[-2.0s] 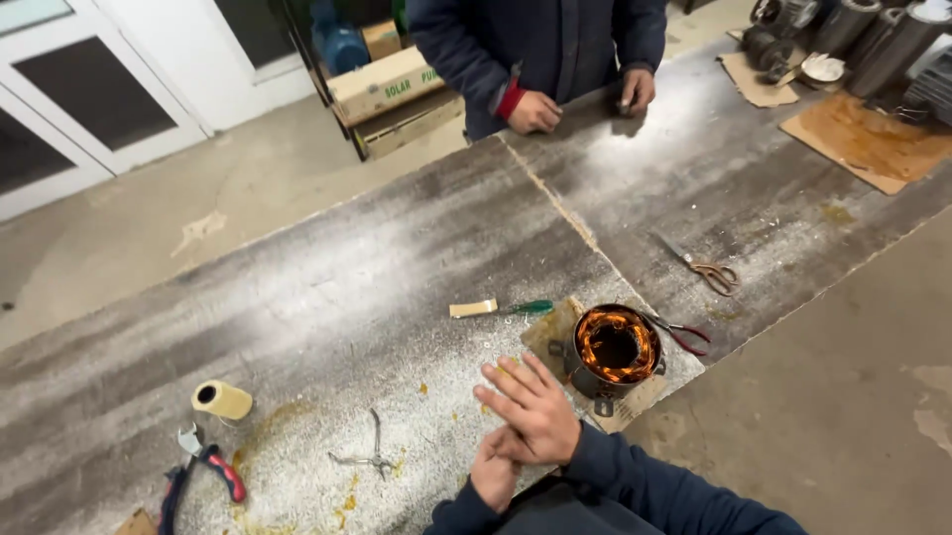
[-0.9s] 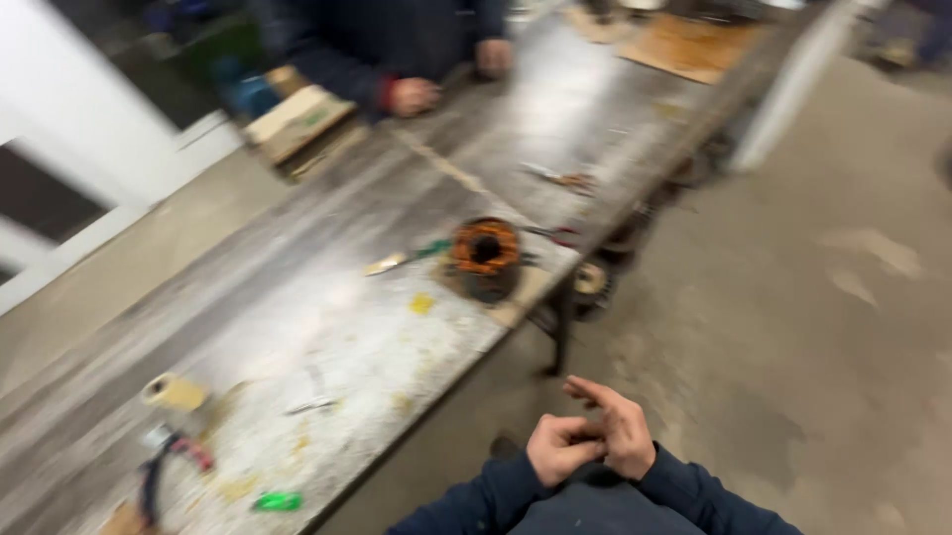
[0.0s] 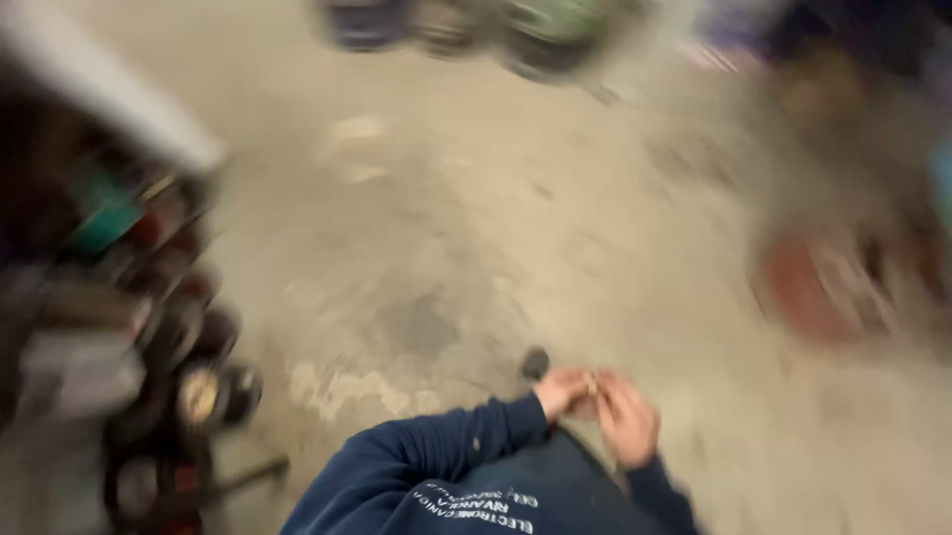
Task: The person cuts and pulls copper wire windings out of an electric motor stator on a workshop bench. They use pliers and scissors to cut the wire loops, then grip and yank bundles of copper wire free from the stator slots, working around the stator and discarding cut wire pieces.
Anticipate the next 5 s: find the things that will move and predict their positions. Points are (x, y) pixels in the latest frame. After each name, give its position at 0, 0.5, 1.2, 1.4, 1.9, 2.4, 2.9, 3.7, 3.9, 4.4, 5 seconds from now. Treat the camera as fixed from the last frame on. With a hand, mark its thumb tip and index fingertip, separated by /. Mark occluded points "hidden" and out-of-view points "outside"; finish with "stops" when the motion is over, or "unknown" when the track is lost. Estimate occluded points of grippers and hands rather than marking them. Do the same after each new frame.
left hand: (590, 376)/(598, 379) (719, 271)/(724, 281) (867, 169)/(891, 185) (822, 186)/(827, 198) (694, 324)/(685, 334) (686, 306)/(684, 311) (514, 502)/(527, 502) outside outside outside outside
right hand: (603, 385)/(605, 367) (777, 267)/(784, 251) outside outside (810, 269)/(798, 273) (829, 255)/(824, 249) (533, 349)/(532, 339) (312, 341)/(318, 338) (244, 355)/(252, 352) (180, 491)/(185, 485) outside

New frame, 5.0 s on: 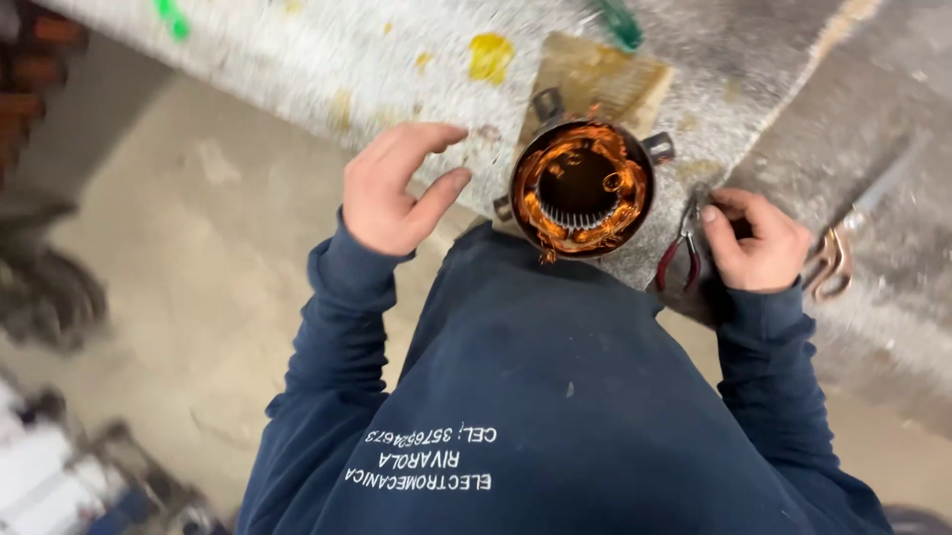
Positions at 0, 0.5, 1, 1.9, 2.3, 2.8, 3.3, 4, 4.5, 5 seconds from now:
small red-handled pliers: (683, 248) (696, 234) (699, 324) (688, 272) (695, 255) (651, 267) (651, 251) (684, 215) stops
left hand: (467, 168)/(462, 125) (535, 154)/(537, 110) (510, 81)/(558, 61) (522, 87)/(540, 64) (564, 90)/(587, 85) (675, 93)/(687, 84) (547, 94)/(576, 62) (551, 88)/(552, 86) (539, 122)/(545, 101) (553, 111)/(561, 100)
right hand: (711, 211)/(717, 203) (677, 259)/(714, 207) (674, 322)/(686, 293) (662, 276)/(674, 250) (688, 258)/(687, 247) (645, 261)/(656, 251) (647, 246)/(659, 239) (671, 221)/(674, 214) stops

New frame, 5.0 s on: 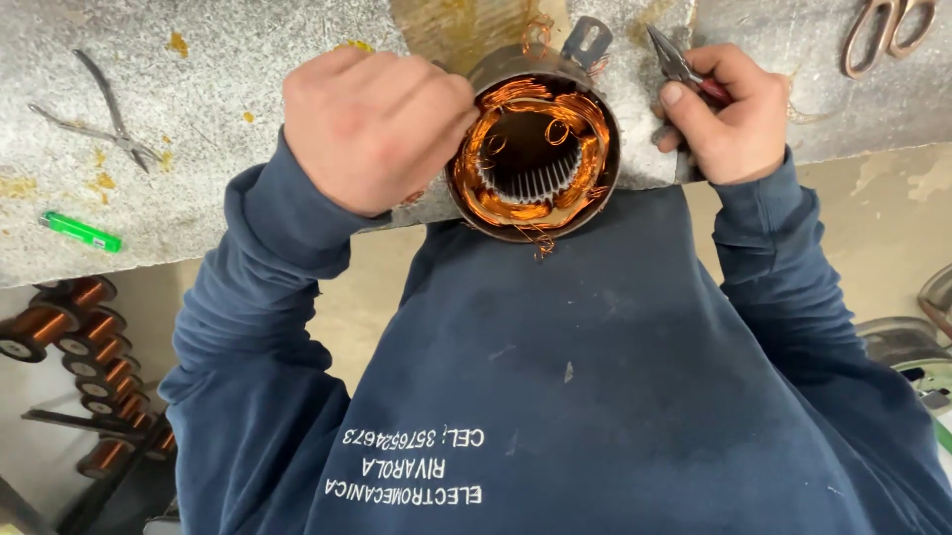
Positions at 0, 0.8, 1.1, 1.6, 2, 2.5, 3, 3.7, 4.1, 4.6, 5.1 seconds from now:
left hand: (460, 107)/(459, 97) (430, 111)/(428, 97) (445, 60)/(456, 67) (404, 164)/(407, 165) (408, 173)/(383, 130) (449, 165)/(454, 145) (457, 223)/(463, 212) (421, 168)/(428, 164) (417, 201)/(413, 180) (433, 203)/(458, 179) (359, 146)/(367, 106)

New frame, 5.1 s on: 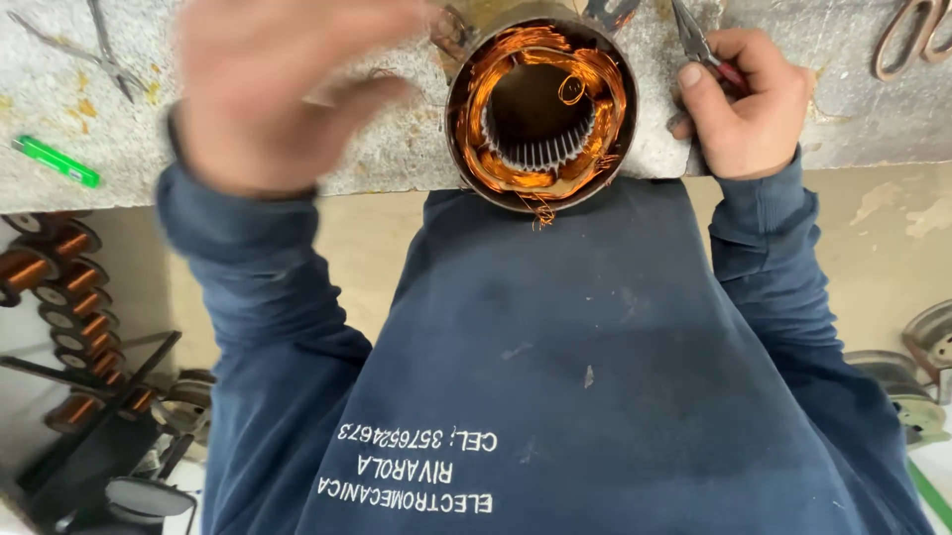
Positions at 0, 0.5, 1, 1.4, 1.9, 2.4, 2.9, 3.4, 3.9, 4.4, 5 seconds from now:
motor stator with copper windings: (540, 110) (543, 115) (542, 107) (532, 104) (573, 34) (573, 34) (573, 34) hidden hidden hidden hidden
small red-handled pliers: (704, 52) (661, 130) (676, 96) (688, 69) (656, 284) (283, 308) (55, 330) outside outside outside outside
left hand: (361, 73)/(373, 20) (418, 118)/(424, 61) (413, 89)/(446, 27) (445, 179)/(432, 99) (489, 171)/(438, 98) (327, 270)/(322, 252) (231, 243)/(224, 227) outside outside outside outside
right hand: (692, 75)/(696, 68) (647, 141)/(673, 131) (622, 165)/(643, 146) (639, 104)/(641, 99) (632, 275)/(615, 267) (291, 317)/(280, 310) (64, 340)/(51, 334) outside outside outside outside

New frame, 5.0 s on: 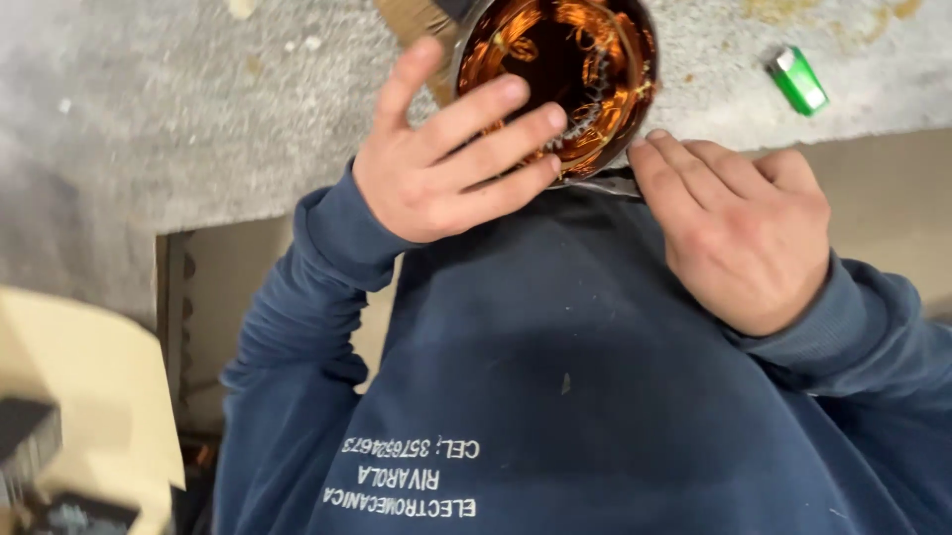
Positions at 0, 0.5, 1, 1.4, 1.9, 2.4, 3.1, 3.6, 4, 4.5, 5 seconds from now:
motor stator with tied copper windings: (555, 85) (549, 84) (541, 83) (543, 88) (542, 90) (546, 81) (544, 79) (544, 79) (538, 95) (562, 94) (576, 94)
small red-handled pliers: (610, 184) (594, 189) (578, 188) (577, 199) (568, 193) (583, 193) (608, 241) (606, 202) (585, 188) (583, 184) (590, 182)
left hand: (500, 156)/(533, 147) (513, 160)/(532, 163) (508, 163)/(523, 161) (515, 171)/(527, 165) (512, 171)/(526, 163) (504, 163)/(520, 163) (537, 219)/(549, 188) (380, 157)/(397, 137) (455, 162)/(477, 145) (507, 165)/(506, 154) (514, 163)/(513, 156)
right hand: (677, 186)/(641, 145) (654, 196)/(639, 132) (634, 196)/(628, 135) (630, 212)/(635, 152) (634, 200)/(639, 151) (628, 182)/(616, 161) (624, 234)/(617, 214) (636, 210)/(609, 178) (649, 191)/(629, 151) (657, 198)/(663, 194) (660, 200)/(673, 213)

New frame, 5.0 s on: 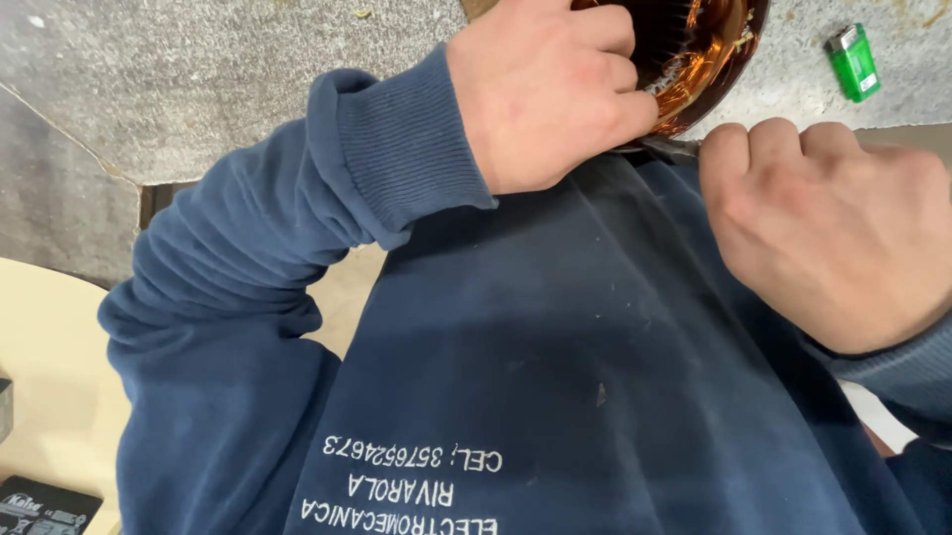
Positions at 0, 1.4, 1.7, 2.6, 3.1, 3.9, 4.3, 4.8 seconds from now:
motor stator with tied copper windings: (669, 52) (642, 57) (632, 58) (632, 58) (631, 75) (651, 73) (659, 72) (652, 77)
small red-handled pliers: (677, 150) (739, 216) (668, 242) (690, 173) (667, 162) (691, 159) (683, 153) (686, 165)
left hand: (601, 124)/(598, 116) (601, 130)/(600, 132) (613, 251)/(654, 213) (394, 62)/(402, 27) (514, 129)/(540, 104) (578, 126)/(581, 115) (597, 140)/(597, 117) (589, 145)/(594, 119)
right hand: (758, 172)/(775, 186) (758, 200)/(749, 187) (692, 221)/(680, 201) (766, 181)/(746, 140) (756, 192)/(771, 186) (779, 172)/(767, 169) (751, 132)/(715, 120) (752, 139)/(723, 131)

